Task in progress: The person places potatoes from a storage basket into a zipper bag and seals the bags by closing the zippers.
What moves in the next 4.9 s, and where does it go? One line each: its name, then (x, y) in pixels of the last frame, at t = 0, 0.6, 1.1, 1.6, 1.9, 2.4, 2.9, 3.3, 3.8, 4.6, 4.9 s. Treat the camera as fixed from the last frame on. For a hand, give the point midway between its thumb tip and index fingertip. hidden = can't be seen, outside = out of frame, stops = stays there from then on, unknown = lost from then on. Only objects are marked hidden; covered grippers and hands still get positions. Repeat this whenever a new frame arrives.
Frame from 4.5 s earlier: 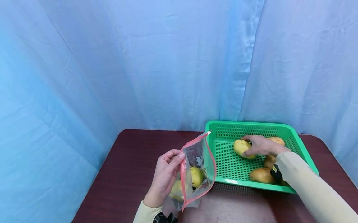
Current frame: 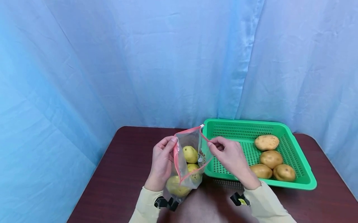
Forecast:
left hand: (179, 139) (183, 143) stops
right hand: (210, 143) (215, 144) (234, 146) (246, 151) (251, 153) (255, 154) (253, 157) (251, 162) (251, 166) (253, 170) (253, 168)

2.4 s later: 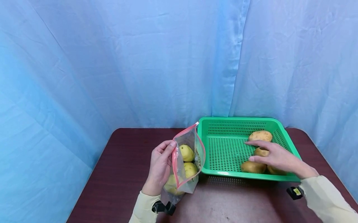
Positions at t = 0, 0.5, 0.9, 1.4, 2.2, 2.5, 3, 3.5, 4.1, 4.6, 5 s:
oval brown potato: (253, 167) (253, 167) (253, 167) (249, 166) (249, 166) (250, 165) (250, 160) (248, 159) (243, 159) (232, 161) (219, 159)
right hand: (248, 150) (247, 153) (245, 158) (245, 162) (248, 166) (247, 164) (248, 158) (246, 157) (243, 157) (234, 159) (223, 157)

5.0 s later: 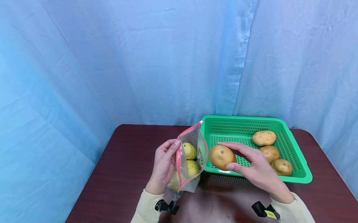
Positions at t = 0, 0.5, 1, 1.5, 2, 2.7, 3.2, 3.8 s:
clear zipper bag with pink seal: (189, 160) (188, 161) (186, 165) (184, 165) (181, 166) (183, 163) (185, 162) (186, 161)
oval brown potato: (222, 157) (207, 149) (196, 147) (192, 148) (189, 149) (181, 170) stops
left hand: (183, 142) (183, 142) (181, 142) (178, 142) (174, 141) (174, 141) (175, 141) (178, 144)
right hand: (226, 156) (211, 146) (199, 144) (194, 148) (190, 150) (200, 144) (208, 144) (212, 144)

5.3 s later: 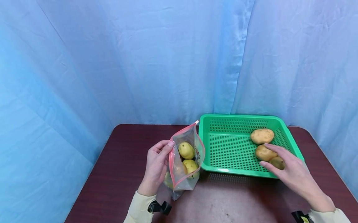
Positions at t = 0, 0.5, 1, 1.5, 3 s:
right hand: (264, 153) (272, 153) (272, 155) (270, 157) unknown

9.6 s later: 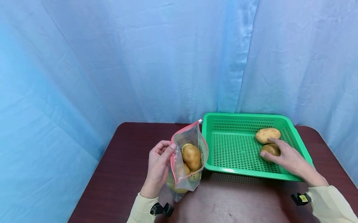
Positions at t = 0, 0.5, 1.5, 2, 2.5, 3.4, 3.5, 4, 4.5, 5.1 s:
round brown potato: (271, 152) (263, 160) (263, 160) (264, 161) (264, 160) (265, 153) (264, 153) (261, 151) (251, 152) (234, 152)
right hand: (266, 145) (263, 149) (260, 157) (260, 159) (262, 159) (263, 153) (263, 152) (261, 150) (252, 152) (236, 152)

